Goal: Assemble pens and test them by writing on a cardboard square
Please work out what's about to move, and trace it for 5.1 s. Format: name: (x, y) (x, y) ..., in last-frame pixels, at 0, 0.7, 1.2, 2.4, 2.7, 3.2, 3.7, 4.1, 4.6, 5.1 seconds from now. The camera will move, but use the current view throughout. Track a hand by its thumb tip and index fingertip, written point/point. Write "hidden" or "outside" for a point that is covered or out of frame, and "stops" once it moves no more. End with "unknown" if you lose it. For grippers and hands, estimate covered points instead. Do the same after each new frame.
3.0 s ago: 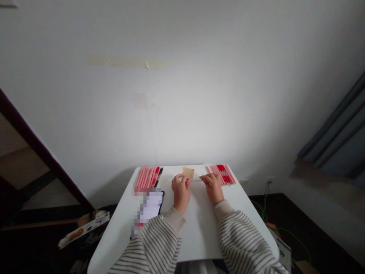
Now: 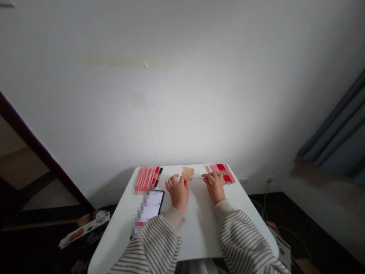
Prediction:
red pen grip: (185, 180) (187, 183) (188, 183) (188, 179) (188, 179) (190, 180) (192, 181) stops

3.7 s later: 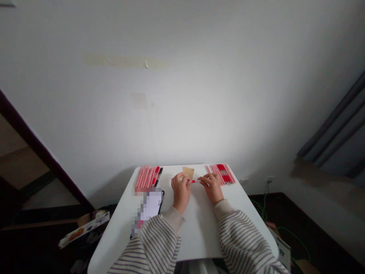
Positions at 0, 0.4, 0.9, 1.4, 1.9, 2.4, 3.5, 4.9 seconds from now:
pink pen barrel: (197, 181) (197, 181) (198, 179) (198, 179) (200, 178) (200, 178) (201, 176) (207, 175)
red pen grip: (192, 181) (192, 181) (193, 179) (193, 179) (195, 177) (195, 177) (196, 175) (202, 174)
left hand: (189, 181)/(190, 181) (189, 181)/(190, 180) (188, 181)/(189, 178) (189, 180)/(189, 178) (184, 180)/(184, 178) (186, 183)/(184, 179) (188, 182)/(189, 182) (182, 180)/(184, 180)
right hand: (201, 180)/(198, 178) (200, 181)/(197, 179) (203, 178)/(200, 177) (203, 178)/(200, 177) (205, 177)/(202, 176) (204, 177)/(202, 176) (206, 177)/(203, 175) (213, 174)/(210, 173)

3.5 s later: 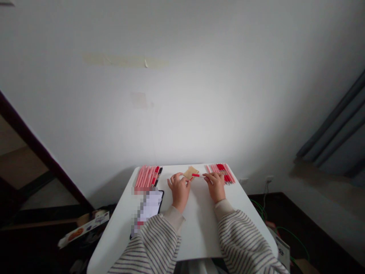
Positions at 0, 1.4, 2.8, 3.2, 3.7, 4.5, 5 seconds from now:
left hand: (188, 182)/(188, 182) (181, 180)/(184, 179) (186, 180)/(187, 177) (188, 180)/(189, 179) (187, 180)/(189, 180) (184, 179)/(184, 177) (182, 185)/(181, 180)

